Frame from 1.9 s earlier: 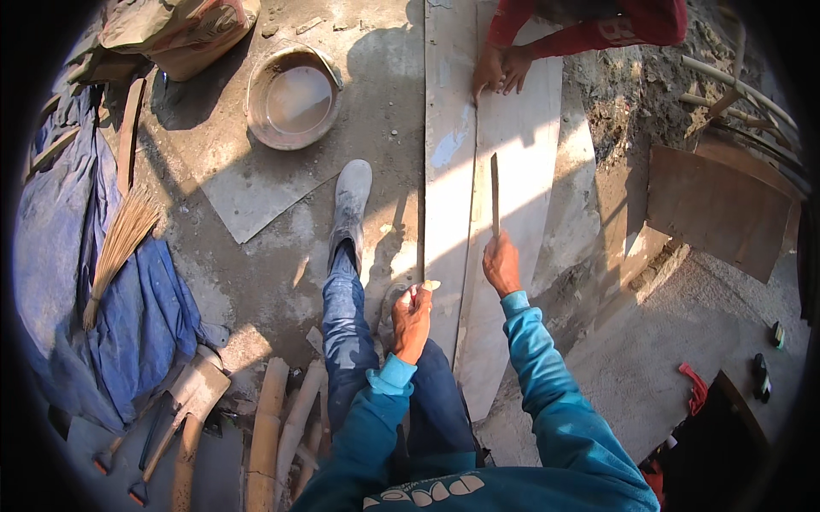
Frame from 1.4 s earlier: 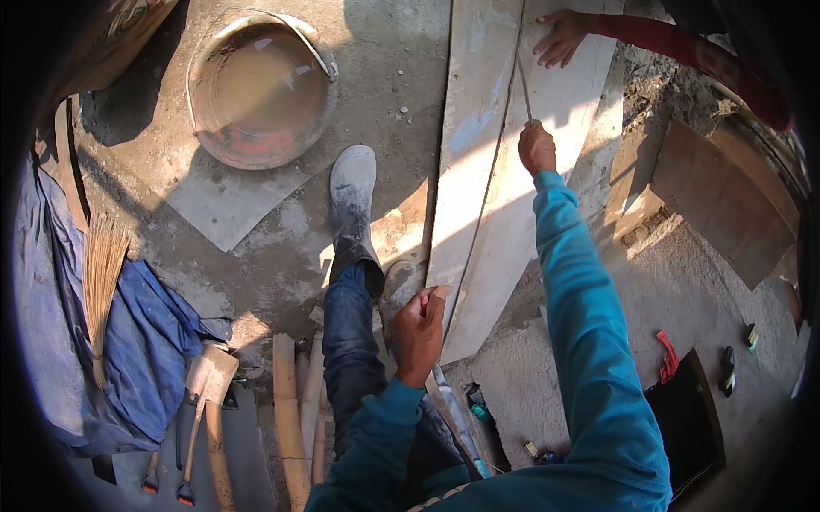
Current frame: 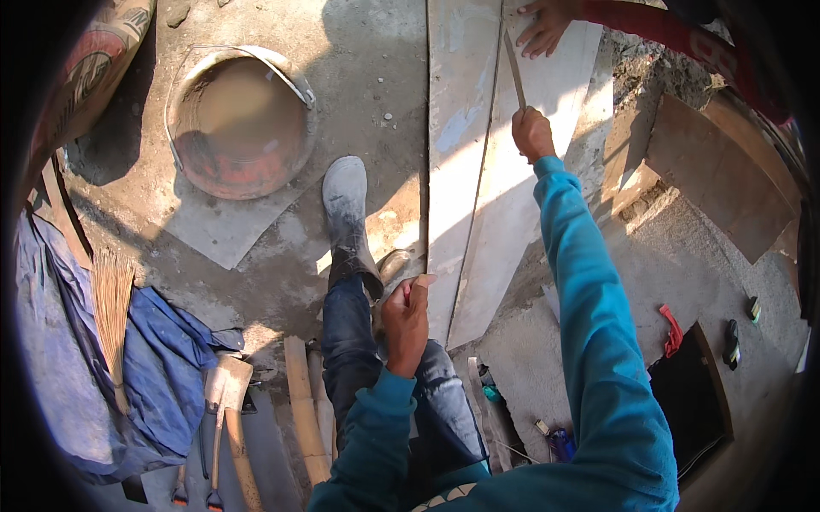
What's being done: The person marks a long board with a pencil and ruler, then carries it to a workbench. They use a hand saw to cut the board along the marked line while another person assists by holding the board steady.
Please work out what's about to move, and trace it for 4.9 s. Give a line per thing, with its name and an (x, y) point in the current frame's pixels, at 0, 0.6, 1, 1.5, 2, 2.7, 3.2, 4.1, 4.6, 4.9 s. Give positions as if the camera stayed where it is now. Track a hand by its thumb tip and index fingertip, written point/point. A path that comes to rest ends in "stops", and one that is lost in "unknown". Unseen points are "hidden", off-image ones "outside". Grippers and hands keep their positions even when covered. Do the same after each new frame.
flat metal ruler: (516, 77) (455, 151) (416, 143) (419, 152) stops
red and white pencil: hidden hidden hidden (449, 98) (462, 95) (478, 90) (483, 67) (412, 16) (399, 19) (393, 18)
wide long plywood board: (528, 160) (528, 160) (528, 160) (499, 151) (513, 145) (508, 147) (518, 142) (513, 125) stops
long plywood board with pale blue paint patches: (457, 173) (457, 173) (457, 173) (457, 173) (457, 173) (457, 173) (457, 173) (461, 133) (458, 132) (454, 133)
left hand: (422, 279)/(432, 283) (431, 274)/(436, 271) (415, 216)/(405, 216) (464, 104)/(449, 103) (490, 103)/(471, 98) (486, 97)/(469, 97) (489, 73)/(469, 75) (432, 25)/(392, 26) (426, 24)/(405, 34) (418, 25)/(397, 30)
right hand: (518, 120)/(518, 132) (459, 183)/(470, 176) (426, 162)/(445, 144) (553, 163)/(560, 172) (557, 164)/(554, 171) (557, 165)/(553, 172) (569, 155)/(568, 166) (561, 142)/(556, 152) (567, 146)/(557, 157) (568, 148)/(559, 162)

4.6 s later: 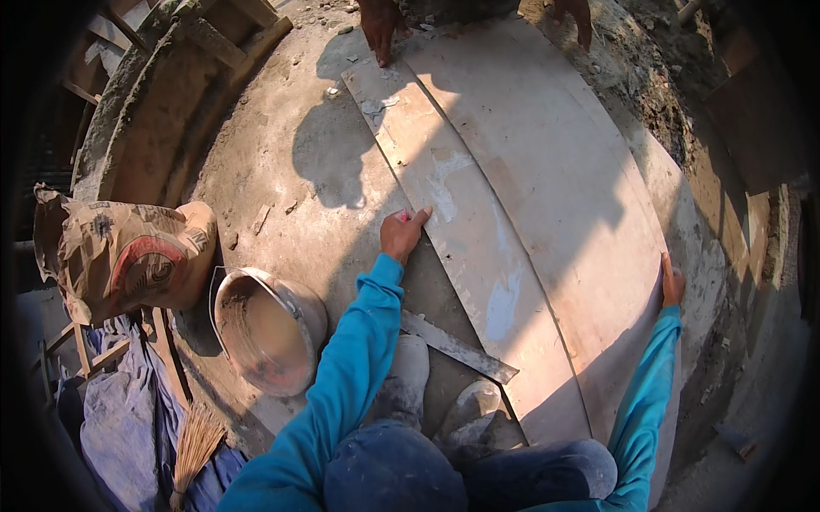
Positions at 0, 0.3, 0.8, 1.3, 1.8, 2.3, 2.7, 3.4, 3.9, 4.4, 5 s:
red and white pencil: (402, 216) (401, 217) (408, 214) (402, 225) (396, 236) (450, 211) (455, 217) (451, 220) (455, 218) (461, 216) (455, 212)
wide long plywood board: (602, 269) (605, 272) (609, 268) (598, 276) (599, 261) (590, 264) (587, 266) (584, 268) (586, 258) (597, 259) (590, 289)
long plywood board with pale blue paint patches: (510, 314) (512, 315) (513, 314) (496, 328) (506, 330) (498, 347) stops
left hand: (429, 210)/(418, 229) (425, 214)/(414, 228) (429, 210)/(419, 225) (403, 235)/(393, 251) (408, 230)/(389, 240) (488, 201)/(455, 176) (490, 206)/(454, 176) (487, 209)/(454, 176) (490, 206)/(457, 174) (494, 207)/(461, 175) (488, 202)/(453, 171)
right hand: (664, 253)/(665, 274) (667, 254)/(669, 278) (676, 258)/(677, 282) (658, 256)/(659, 277) (654, 238)/(659, 257) (648, 240)/(652, 260) (648, 243)/(651, 263) (647, 243)/(649, 265) (651, 244)/(653, 265) (652, 245)/(654, 264) (605, 257)/(615, 256)

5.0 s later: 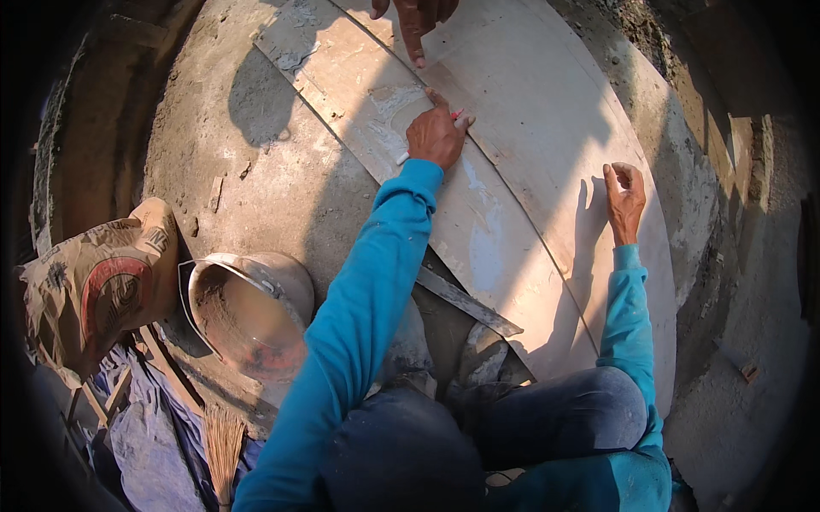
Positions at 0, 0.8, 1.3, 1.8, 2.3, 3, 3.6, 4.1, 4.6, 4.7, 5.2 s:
flat metal ruler: (461, 300) (574, 226) (640, 167) stops
red and white pencil: (432, 136) (429, 99) hidden hidden hidden hidden hidden hidden hidden hidden hidden
wide long plywood board: (589, 211) (589, 211) (589, 211) (601, 249) (598, 248) (589, 242) (607, 259) (610, 266) (609, 265) (610, 265) (606, 257)
left hand: (468, 120)/(423, 92) (457, 110)/(422, 106) (438, 91)/(403, 94) (434, 94)/(401, 92) (439, 99)/(409, 101) (431, 100)/(402, 100) (428, 87)/(397, 83) (430, 88)/(400, 76) (425, 85)/(402, 72) stops
right hand: (604, 173)/(613, 172) (588, 285)/(608, 258) (622, 283)/(639, 290) (651, 239)/(662, 246) (649, 238)/(665, 245) (649, 241)/(661, 251) (599, 373)/(591, 380) (599, 377)/(594, 380) (602, 373)/(594, 377) (602, 375)/(595, 378) (602, 368)/(596, 370)

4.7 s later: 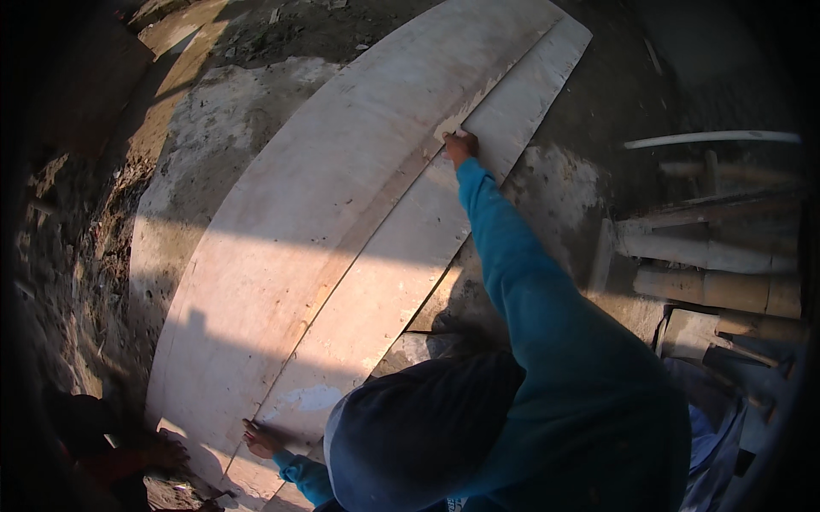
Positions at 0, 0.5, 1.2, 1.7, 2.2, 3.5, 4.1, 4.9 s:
red and white pencil: hidden hidden hidden hidden hidden (205, 456) (212, 481) (214, 480)
wide long plywood board: (301, 211) (301, 210) (221, 366) stops
left hand: (246, 421)/(246, 428) (244, 422)/(243, 430) (246, 420)/(261, 433) (250, 416)/(255, 428) (248, 406)/(247, 427) (239, 407)/(237, 420) (251, 398)/(238, 411) (251, 400)/(236, 407)
right hand: (441, 132)/(453, 131) (434, 132)/(444, 131) (440, 130)/(460, 125) (450, 120)/(468, 121) (443, 111)/(454, 112) (205, 455)/(204, 462) (215, 484)/(216, 484) (218, 485)/(215, 478)

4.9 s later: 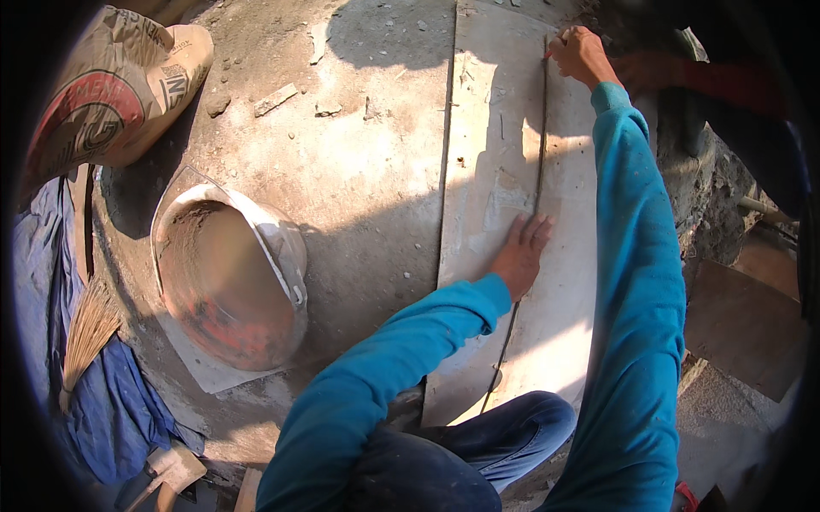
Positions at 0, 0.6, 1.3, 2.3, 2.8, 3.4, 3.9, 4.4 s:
red and white pencil: (557, 45) (556, 59) (551, 149) (537, 179) (548, 209) (538, 250) (495, 402) (380, 267)
left hand: (528, 261)/(546, 231) (526, 261)/(543, 231) (531, 254)/(545, 227) (530, 265)/(539, 228) (523, 317)/(524, 281) (513, 325)/(520, 289) (481, 397)/(491, 380) (375, 299)/(372, 289)
right hand: (551, 38)/(554, 47) (549, 62)/(551, 61) (548, 147)/(553, 147) (534, 178)/(540, 176) (542, 209)/(545, 208) (533, 257)/(540, 253) (498, 404)/(491, 396) (450, 413)/(455, 394)

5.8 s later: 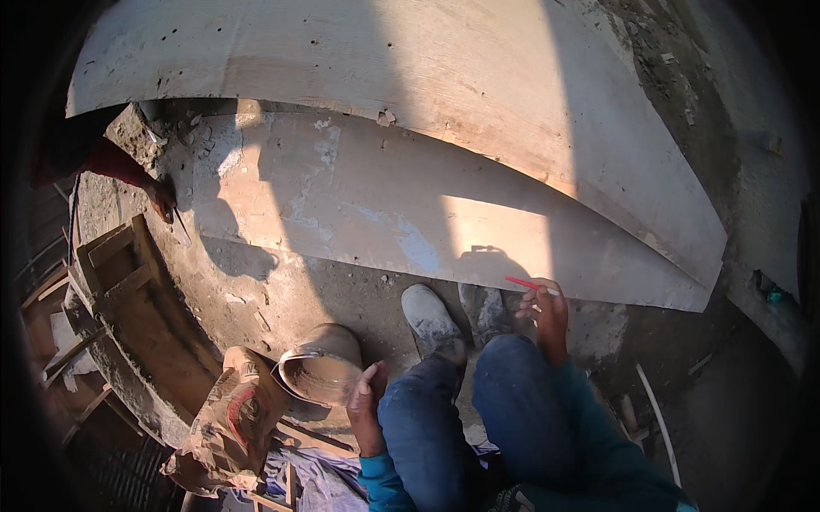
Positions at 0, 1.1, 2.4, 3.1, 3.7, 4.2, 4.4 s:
red and white pencil: (527, 285) (604, 443) (644, 425) (719, 380) hidden hidden hidden
right hand: (542, 288)/(531, 285) (600, 456)/(598, 449) (648, 424)/(644, 418) (717, 384)/(714, 382) unknown

